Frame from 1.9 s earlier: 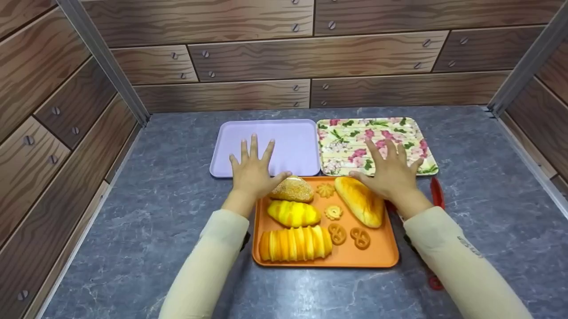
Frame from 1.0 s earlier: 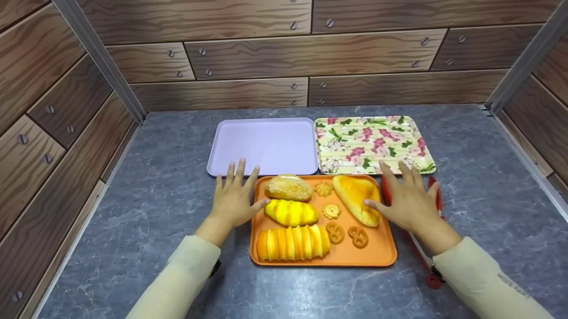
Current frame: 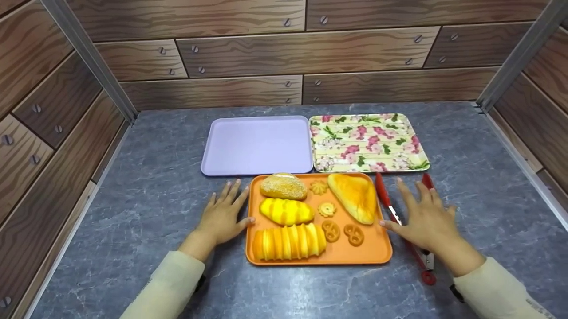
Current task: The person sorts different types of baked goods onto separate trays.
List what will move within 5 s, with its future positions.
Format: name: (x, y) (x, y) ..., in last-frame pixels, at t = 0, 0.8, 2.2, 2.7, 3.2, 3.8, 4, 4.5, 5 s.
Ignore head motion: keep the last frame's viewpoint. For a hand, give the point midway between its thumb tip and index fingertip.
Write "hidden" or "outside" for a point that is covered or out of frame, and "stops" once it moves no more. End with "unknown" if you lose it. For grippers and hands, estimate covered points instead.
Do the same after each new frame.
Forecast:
red-tipped metal tongs: (415, 230) (415, 229) (423, 223) (426, 193) (418, 179) (411, 183) (406, 185) (398, 201) (397, 205)
right hand: (394, 202) (416, 216) (431, 215) (431, 190) (427, 179) (420, 185) (415, 198) (408, 213) (409, 216)

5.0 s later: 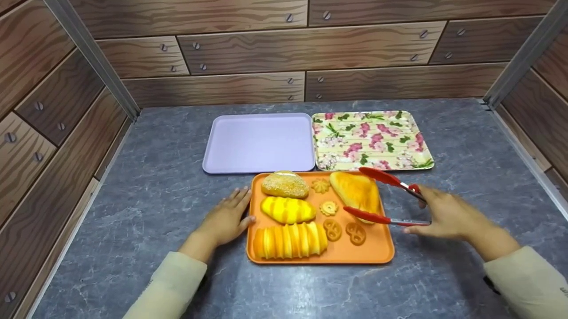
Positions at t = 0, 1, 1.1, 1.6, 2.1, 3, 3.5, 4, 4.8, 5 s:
red-tipped metal tongs: (400, 205) (400, 203) (401, 203) (404, 197) (407, 174) (423, 146) (430, 144) (429, 140) stops
triangular golden bread: (358, 195) (356, 194) (356, 192) (356, 186) (362, 161) (389, 134) (397, 129) stops
right hand: (412, 215) (412, 217) (413, 216) (417, 210) (421, 188) (434, 158) (435, 153) (434, 151) stops

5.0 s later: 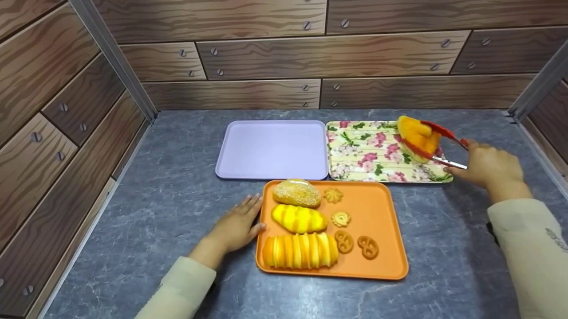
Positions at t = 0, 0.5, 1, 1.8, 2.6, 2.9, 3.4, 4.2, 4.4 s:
red-tipped metal tongs: (449, 151) (446, 150) (447, 152) (409, 162) (362, 188) (354, 193) (348, 198) stops
right hand: (458, 162) (456, 161) (456, 163) (421, 170) (377, 192) (368, 197) (362, 202) stops

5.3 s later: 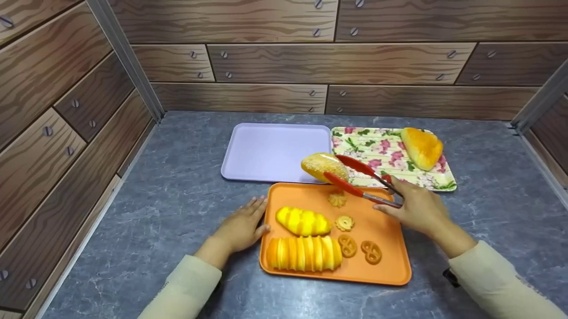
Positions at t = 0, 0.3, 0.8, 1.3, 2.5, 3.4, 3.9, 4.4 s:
red-tipped metal tongs: (371, 187) (383, 180) (401, 164) (412, 162) (409, 164) (402, 164) (387, 174) (373, 195)
sesame-topped bread roll: (324, 167) (338, 158) (365, 139) (384, 138) stops
right hand: (386, 198) (396, 188) (412, 177) (423, 174) (420, 176) (414, 176) (402, 185) (385, 209)

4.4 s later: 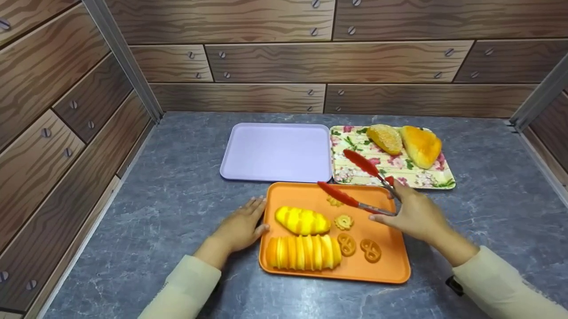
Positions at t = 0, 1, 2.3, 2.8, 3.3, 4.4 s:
red-tipped metal tongs: (372, 193) (353, 217) (347, 217) (350, 210) (359, 190) (382, 160)
yellow striped croissant: (303, 221) (303, 221) (302, 220) (302, 206) (314, 177) (352, 141)
right hand: (384, 207) (370, 222) (363, 220) (368, 214) (376, 197) (394, 173)

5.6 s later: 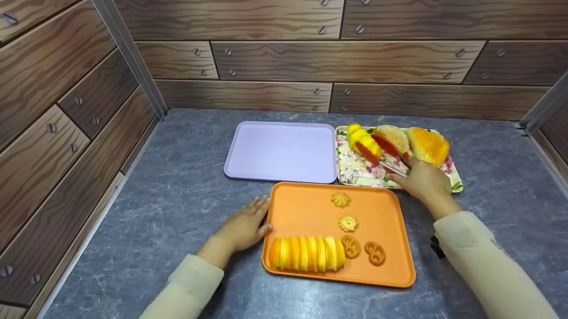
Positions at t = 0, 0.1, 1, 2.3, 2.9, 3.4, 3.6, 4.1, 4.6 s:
red-tipped metal tongs: (391, 159) (392, 159) (393, 162) (373, 205) (371, 232) (364, 248) stops
right hand: (400, 177) (401, 177) (407, 172) (387, 214) (385, 243) (381, 251) stops

